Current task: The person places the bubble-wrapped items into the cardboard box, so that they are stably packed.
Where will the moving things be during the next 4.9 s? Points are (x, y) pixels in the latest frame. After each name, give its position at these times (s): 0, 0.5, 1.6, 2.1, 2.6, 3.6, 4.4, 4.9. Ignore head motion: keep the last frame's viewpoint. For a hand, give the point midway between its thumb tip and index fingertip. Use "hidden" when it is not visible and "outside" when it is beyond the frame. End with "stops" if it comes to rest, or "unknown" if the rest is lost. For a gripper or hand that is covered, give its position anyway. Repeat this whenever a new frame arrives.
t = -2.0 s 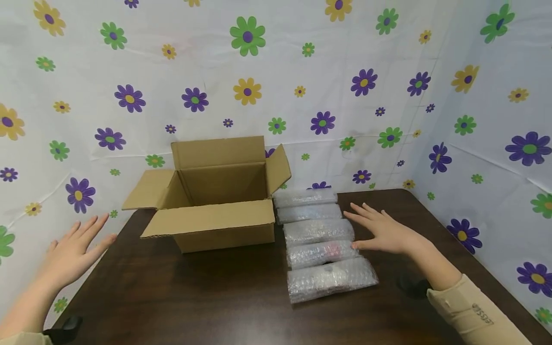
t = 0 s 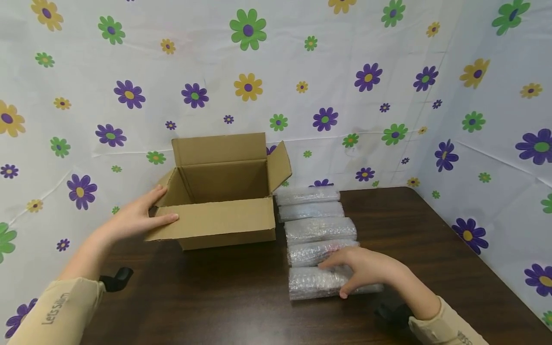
bubble-wrapped brownish item: (335, 281) (334, 280) (337, 274) (339, 257) (337, 232) (299, 196) (231, 179) (221, 177)
right hand: (331, 285) (329, 286) (331, 278) (335, 259) (331, 234) (292, 195) (226, 177) (214, 177)

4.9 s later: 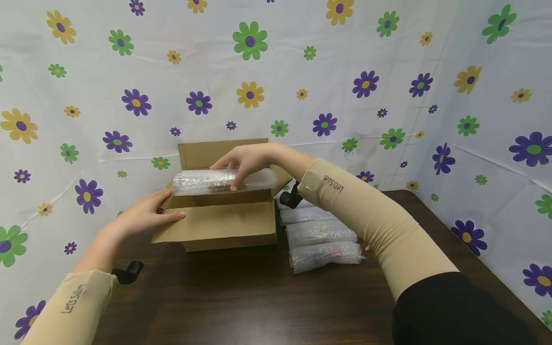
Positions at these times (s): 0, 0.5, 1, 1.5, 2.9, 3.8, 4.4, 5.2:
bubble-wrapped brownish item: (224, 180) (225, 180) (226, 187) (225, 193) hidden hidden hidden hidden
right hand: (218, 180) (219, 178) (219, 186) (218, 192) (244, 172) (317, 229) (319, 248) (319, 255)

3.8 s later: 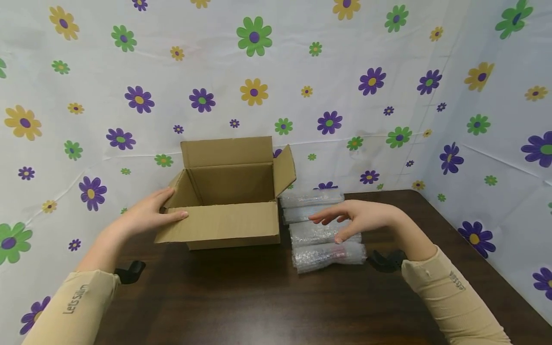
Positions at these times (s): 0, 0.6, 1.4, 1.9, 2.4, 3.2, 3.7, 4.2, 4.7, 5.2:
bubble-wrapped pink and dark item: (329, 256) (329, 256) (329, 255) (329, 255) (329, 254) (328, 252) (333, 236) (333, 221) (315, 197) (274, 178)
right hand: (321, 230) (323, 248) (323, 256) (322, 261) (323, 258) (324, 254) (329, 237) (328, 220) (309, 195) (267, 175)

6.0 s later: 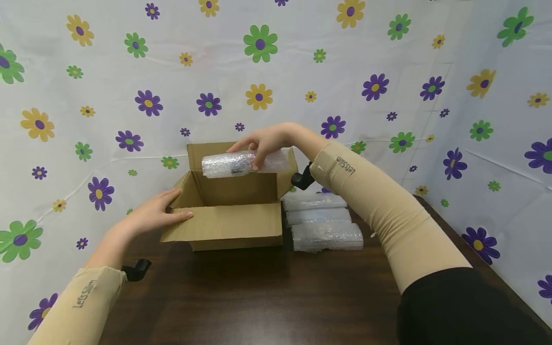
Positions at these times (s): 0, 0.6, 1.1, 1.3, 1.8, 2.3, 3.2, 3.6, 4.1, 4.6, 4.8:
bubble-wrapped pink and dark item: (245, 163) (236, 168) (239, 174) (240, 175) (247, 202) stops
right hand: (238, 161) (228, 167) (232, 172) (233, 173) (235, 172) (235, 170) (289, 154) (318, 179) (319, 214) (320, 230) (319, 232)

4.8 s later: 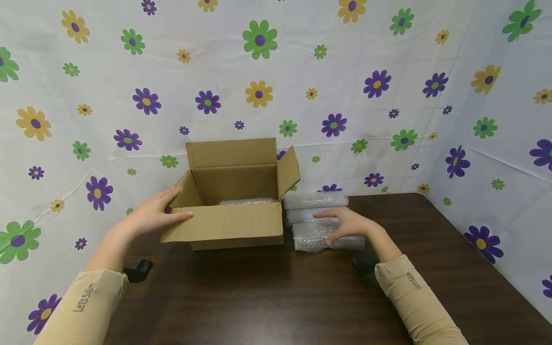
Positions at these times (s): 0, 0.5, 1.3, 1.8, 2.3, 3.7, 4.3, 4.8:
bubble-wrapped pale item: (329, 236) (329, 236) (328, 236) (329, 237) (335, 223) (351, 176) (337, 148) (312, 138)
right hand: (320, 231) (318, 236) (319, 236) (319, 235) (324, 221) (340, 172) (325, 141) (297, 130)

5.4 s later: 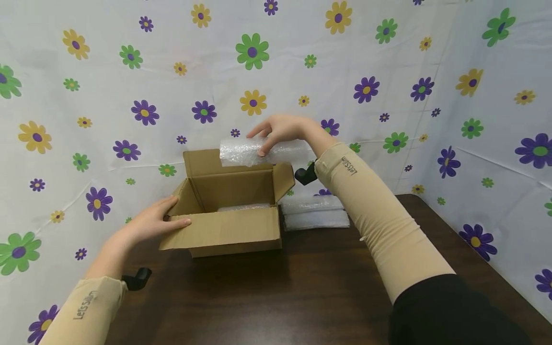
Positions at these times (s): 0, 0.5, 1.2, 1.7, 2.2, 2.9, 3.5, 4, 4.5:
bubble-wrapped pale item: (265, 151) (241, 165) (229, 186) (231, 197) hidden hidden hidden hidden hidden
right hand: (251, 145) (228, 160) (219, 181) (220, 191) (221, 189) (225, 173) (262, 139) (303, 151) (310, 196)

